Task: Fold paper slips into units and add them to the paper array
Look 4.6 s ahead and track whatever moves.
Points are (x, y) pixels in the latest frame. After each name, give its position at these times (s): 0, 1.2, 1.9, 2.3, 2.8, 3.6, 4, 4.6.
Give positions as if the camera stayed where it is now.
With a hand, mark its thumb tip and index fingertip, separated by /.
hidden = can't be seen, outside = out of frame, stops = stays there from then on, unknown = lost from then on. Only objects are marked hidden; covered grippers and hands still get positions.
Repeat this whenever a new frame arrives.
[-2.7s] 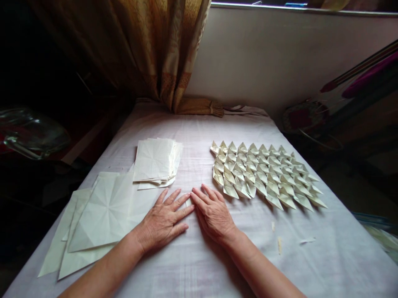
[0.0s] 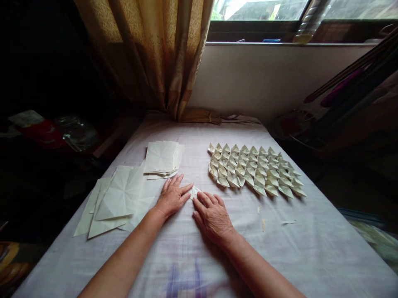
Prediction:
left hand: (189, 194)/(192, 185) (189, 196)/(192, 185) (185, 200)/(187, 190) (192, 200)/(195, 189) (194, 199)/(191, 197) (187, 197)/(186, 200) stops
right hand: (195, 211)/(191, 199) (192, 215)/(191, 199) (191, 218)/(191, 199) (194, 213)/(193, 197) (197, 197)/(194, 194) (198, 196)/(199, 201) (199, 195)/(201, 200) (199, 194)/(196, 196)

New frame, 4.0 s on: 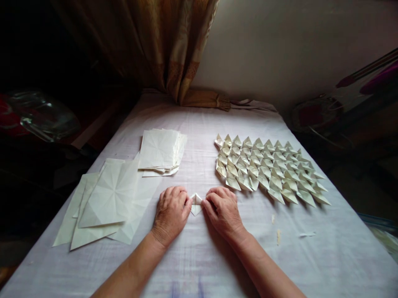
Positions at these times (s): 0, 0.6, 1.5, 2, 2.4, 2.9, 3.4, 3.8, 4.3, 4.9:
small folded white paper slip: (196, 204) (195, 203) (194, 204) (198, 207) (204, 201) (196, 206) stops
left hand: (190, 198)/(188, 202) (188, 199)/(186, 201) (182, 198)/(187, 198) (194, 201)/(196, 200) (199, 199)/(198, 199) (190, 213)/(191, 214) (190, 211)/(189, 213) (191, 206)/(190, 208) stops
right hand: (204, 199)/(206, 205) (204, 198)/(200, 199) (203, 200)/(199, 200) (209, 199)/(205, 195) (204, 205)/(203, 199) (197, 213)/(196, 213) (204, 210)/(205, 214) (205, 206)/(207, 213) (207, 208)/(207, 209) (201, 206)/(204, 201)

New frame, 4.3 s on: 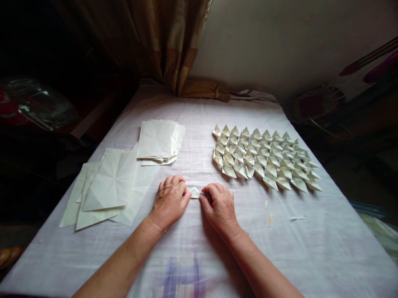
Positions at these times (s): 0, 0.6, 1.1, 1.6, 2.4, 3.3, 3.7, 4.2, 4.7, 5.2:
small folded white paper slip: (195, 193) (193, 194) (193, 194) (197, 192) (187, 177) (185, 173) (184, 174) (185, 170) (185, 174) (185, 175)
left hand: (189, 192)/(186, 195) (187, 194)/(185, 195) (187, 196)/(195, 190) (195, 194)/(194, 191) (187, 173)/(183, 181) (187, 172)/(185, 177) (184, 168)/(184, 179) (185, 169)/(184, 170) (186, 173)/(186, 174) (186, 175)/(188, 178)
right hand: (203, 195)/(203, 195) (197, 193)/(200, 188) (199, 194)/(201, 189) (199, 193)/(197, 191) (188, 175)/(189, 183) (191, 174)/(191, 181) (191, 175)/(188, 183) (192, 175)/(190, 183) (188, 177)/(187, 181) (188, 177)/(187, 180)

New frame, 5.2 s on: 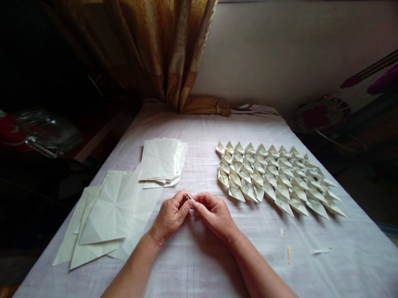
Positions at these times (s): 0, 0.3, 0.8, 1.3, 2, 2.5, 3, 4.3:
right hand: (193, 203)/(192, 206) (198, 202)/(193, 199) (201, 202)/(193, 197) (197, 201)/(198, 200) (199, 200)/(193, 196) (200, 203)/(195, 194) (199, 198)/(196, 200) (194, 199)/(196, 211)

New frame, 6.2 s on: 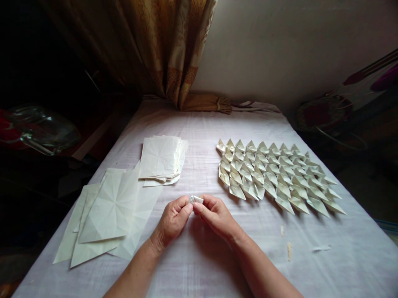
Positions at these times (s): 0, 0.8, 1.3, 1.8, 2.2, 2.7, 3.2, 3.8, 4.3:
small folded white paper slip: (196, 200) (194, 200) (195, 201) (194, 201) (194, 202) (193, 202) (192, 204) stops
left hand: (193, 203)/(189, 216) (196, 200)/(193, 208) (198, 204)/(194, 213) (196, 205)/(189, 214) (196, 205)/(192, 219) (196, 207)/(189, 218) (192, 201)/(190, 212) (195, 202)/(189, 214) (196, 205)/(192, 215)
right hand: (193, 202)/(197, 212) (197, 197)/(200, 205) (199, 196)/(200, 203) (198, 196)/(201, 204) (195, 200)/(198, 207) (195, 198)/(198, 207) (194, 199)/(196, 205) (193, 206)/(203, 217) (196, 201)/(203, 217)

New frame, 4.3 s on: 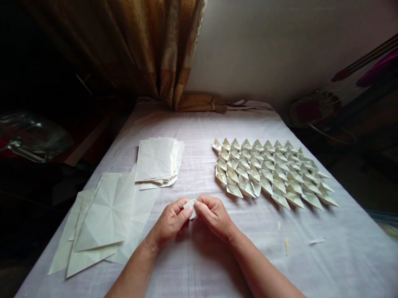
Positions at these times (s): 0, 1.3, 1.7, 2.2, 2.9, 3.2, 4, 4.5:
small folded white paper slip: (191, 208) (190, 206) (191, 206) (192, 202) (192, 200) (190, 200) (188, 197) (188, 197)
left hand: (194, 205)/(190, 216) (189, 203)/(190, 209) (188, 201)/(190, 208) (184, 197)/(186, 199) (185, 202)/(191, 195) (186, 206)/(191, 199) (183, 204)/(188, 198) (187, 196)/(184, 195)
right hand: (194, 202)/(201, 217) (194, 203)/(195, 210) (195, 200)/(195, 207) (199, 195)/(195, 195) (202, 196)/(200, 200) (201, 199)/(194, 192) (192, 196)/(194, 200) (192, 190)/(196, 195)

